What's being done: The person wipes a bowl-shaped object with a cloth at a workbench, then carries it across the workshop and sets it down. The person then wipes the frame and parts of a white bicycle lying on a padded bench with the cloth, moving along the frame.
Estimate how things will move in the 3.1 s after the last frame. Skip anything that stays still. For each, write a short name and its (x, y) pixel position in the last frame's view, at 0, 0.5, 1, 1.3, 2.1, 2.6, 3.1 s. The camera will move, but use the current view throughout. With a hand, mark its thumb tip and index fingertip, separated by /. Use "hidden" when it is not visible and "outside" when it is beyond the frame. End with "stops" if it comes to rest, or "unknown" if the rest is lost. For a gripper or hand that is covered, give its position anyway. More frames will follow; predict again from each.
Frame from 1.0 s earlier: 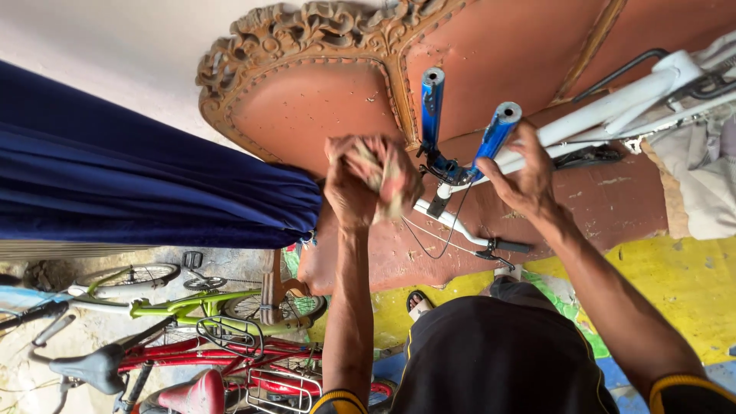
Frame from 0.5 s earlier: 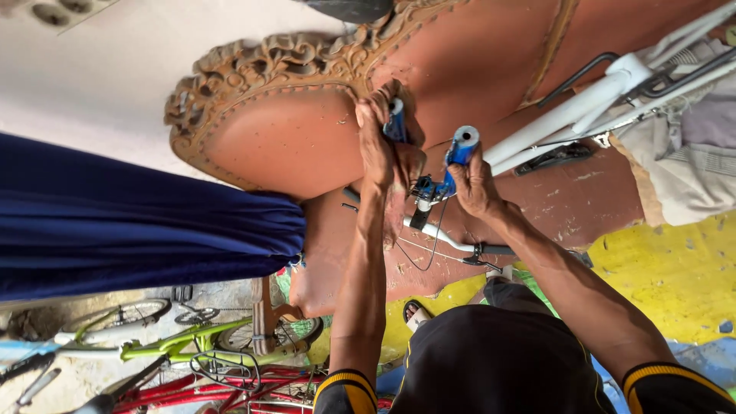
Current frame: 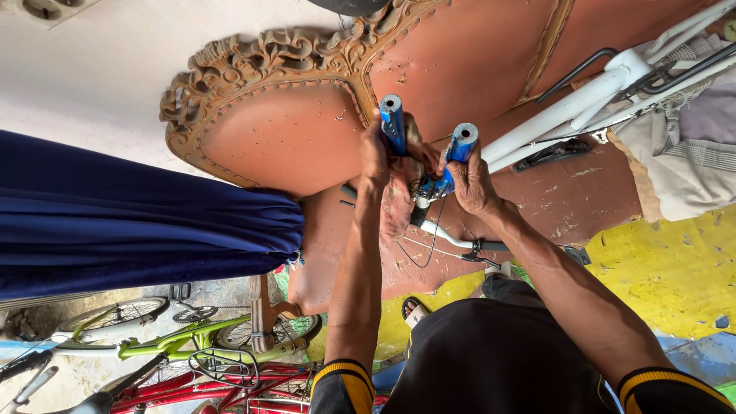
pinkish cloth rag: (401, 182) (388, 153) (373, 150) (383, 146) (394, 188) (382, 192) (406, 193)
left hand: (368, 106)/(391, 116) (375, 129)/(384, 139) (398, 138)/(401, 140) (407, 124)/(410, 128) (408, 160)/(394, 174) (359, 188)/(353, 196) (393, 177)/(387, 181)

